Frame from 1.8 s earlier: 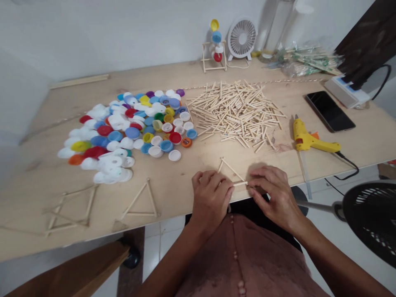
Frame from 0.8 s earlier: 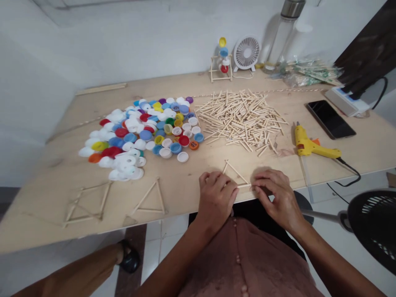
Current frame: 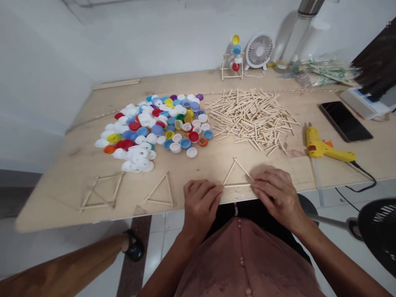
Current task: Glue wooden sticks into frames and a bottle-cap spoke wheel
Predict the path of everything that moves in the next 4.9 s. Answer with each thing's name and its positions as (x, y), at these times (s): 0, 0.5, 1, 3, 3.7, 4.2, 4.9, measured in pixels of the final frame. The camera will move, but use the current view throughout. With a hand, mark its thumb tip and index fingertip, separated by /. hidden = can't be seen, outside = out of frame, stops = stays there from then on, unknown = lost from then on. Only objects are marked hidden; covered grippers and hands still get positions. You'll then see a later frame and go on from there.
wooden stick triangle: (237, 177) (235, 177) (235, 179) (232, 174) (228, 173) stops
wooden stick triangle: (161, 193) (161, 193) (161, 193) (161, 193) (161, 193) (175, 179) hidden
left hand: (218, 192)/(224, 190) (217, 190)/(222, 185) (216, 189)/(221, 189) (230, 182)/(229, 185) (180, 208)/(185, 201) (163, 190)/(171, 181) (195, 155)/(197, 159)
right hand: (257, 189)/(251, 186) (258, 184)/(253, 181) (253, 185)/(246, 184) (360, 187)/(363, 186) (286, 198)/(286, 200) (276, 202)/(275, 202) (276, 201)/(275, 203)

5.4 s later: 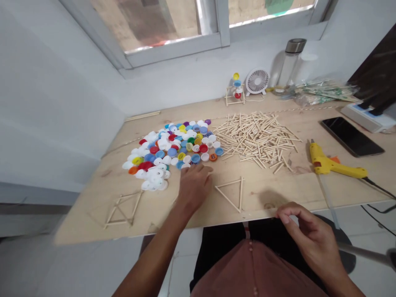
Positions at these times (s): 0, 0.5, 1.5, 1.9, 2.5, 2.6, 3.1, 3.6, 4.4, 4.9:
thin wooden stick: hidden hidden hidden hidden hidden hidden hidden hidden (272, 128) (282, 144)
left hand: (210, 175)/(214, 173) (233, 180)/(234, 184) (258, 156)/(263, 160) (267, 175)/(272, 166) (277, 200)/(285, 203) (278, 200)/(284, 204) (280, 207)/(283, 215) (272, 253)/(286, 236) (233, 206)/(243, 202) (238, 146)/(238, 147)
right hand: (281, 217)/(280, 220) (284, 231)/(283, 235) (319, 213)/(316, 198) (306, 204)/(298, 194) (292, 217)/(282, 203) (292, 217)/(282, 202) (290, 214)/(280, 202) (294, 168)/(293, 171) (273, 129)/(275, 134) (288, 147)/(284, 149)

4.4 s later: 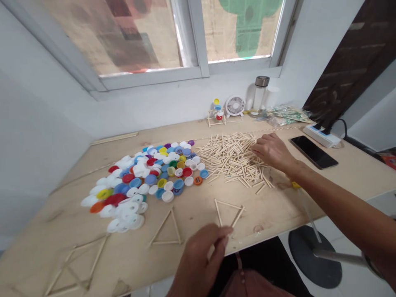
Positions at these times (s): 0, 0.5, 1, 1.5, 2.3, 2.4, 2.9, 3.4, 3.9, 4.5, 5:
thin wooden stick: (252, 148) (263, 163) (256, 185) (246, 244) (250, 246) (250, 246) (253, 238) (261, 259) (255, 271) (254, 270) (238, 233)
thin wooden stick: hidden hidden (227, 176) (244, 236) (247, 244) (247, 244) (251, 236) (260, 257) (254, 269) (252, 268) (235, 232)
left hand: (224, 237)/(233, 231) (224, 168)/(223, 168) (226, 176)/(228, 177) (249, 240)/(246, 244) (253, 240)/(254, 243) (253, 239)/(254, 242) (253, 258)/(254, 263) (247, 268)/(254, 275) (235, 276)/(243, 272) (234, 274)/(244, 261) (224, 251)/(228, 236)
right hand: (253, 150)/(255, 154) (268, 166)/(265, 167) (268, 190)/(262, 191) (250, 225)/(244, 217) (249, 223)/(249, 220) (249, 222)/(250, 220) (257, 220)/(259, 222) (272, 256)/(271, 259) (268, 279)/(259, 280) (265, 276)/(257, 278) (247, 225)/(249, 226)

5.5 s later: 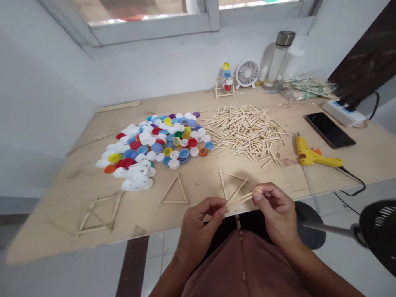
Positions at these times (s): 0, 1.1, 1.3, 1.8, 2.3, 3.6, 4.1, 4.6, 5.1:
yellow hot glue gun: (312, 157) (312, 157) (312, 157) (312, 157) (312, 157) (313, 156) (317, 153) (267, 200) (259, 199)
thin wooden stick: (243, 200) (243, 207) (239, 209) (238, 220) (235, 204) (218, 195) (214, 190) (222, 183) (222, 184)
thin wooden stick: (241, 198) (241, 210) (238, 213) (236, 223) (235, 206) (216, 196) (213, 191) (221, 184) (221, 185)
left hand: (225, 210)/(226, 206) (219, 213)/(228, 209) (218, 213)/(227, 209) (216, 216)/(223, 212) (220, 211)/(228, 199) (216, 201)/(221, 196) (217, 194)/(220, 191) (221, 191)/(224, 190) (221, 192)/(224, 190)
right hand: (253, 193)/(253, 194) (254, 209)/(253, 207) (253, 216)/(250, 215) (250, 229)/(245, 231) (247, 203)/(241, 200) (320, 164)/(317, 152) (323, 161)/(319, 149) (261, 206)/(261, 208) (254, 204)/(260, 209)

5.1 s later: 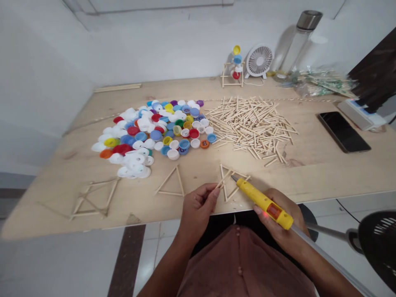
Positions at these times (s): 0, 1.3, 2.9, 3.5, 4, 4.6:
yellow hot glue gun: (263, 202) (263, 199) (263, 201) (265, 200) (331, 172) (325, 157)
thin wooden stick: (223, 181) (223, 180) (224, 182) (224, 181) (217, 187) (216, 183)
thin wooden stick: (222, 182) (222, 182) (222, 183) (223, 183) (216, 189) (215, 185)
right hand: (256, 206)/(262, 212) (258, 204)/(264, 209) (259, 205)/(262, 208) (262, 203)/(265, 206) (318, 177)/(317, 168) (322, 167)/(324, 154)

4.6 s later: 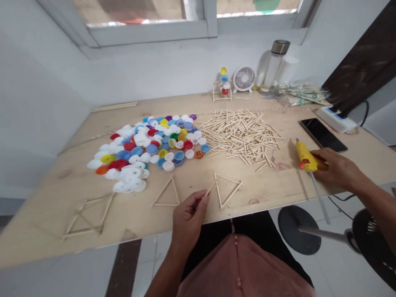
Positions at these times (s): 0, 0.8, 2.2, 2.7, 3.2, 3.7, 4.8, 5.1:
wooden stick triangle: (226, 188) (226, 187) (239, 191) (240, 191) (239, 190) (240, 190) (238, 192) (237, 194)
thin wooden stick: (209, 191) (206, 191) (218, 188) (221, 187) (220, 187) (220, 186) (213, 188) (211, 190)
thin wooden stick: (208, 192) (205, 193) (216, 190) (219, 189) (219, 189) (221, 189) (222, 202) (226, 205)
left hand: (210, 198)/(211, 194) (204, 199)/(208, 194) (212, 196)/(215, 192) (213, 194)/(218, 190) (212, 193)/(217, 189) (212, 192)/(217, 190) (213, 208)/(219, 204) (217, 210)/(222, 208)
right hand: (308, 168)/(308, 156) (244, 187)/(242, 184) (251, 186)/(254, 186) (252, 189)/(254, 189) (252, 188)/(253, 189) (251, 190)/(252, 190) (247, 190)/(250, 189) (246, 190)/(248, 190)

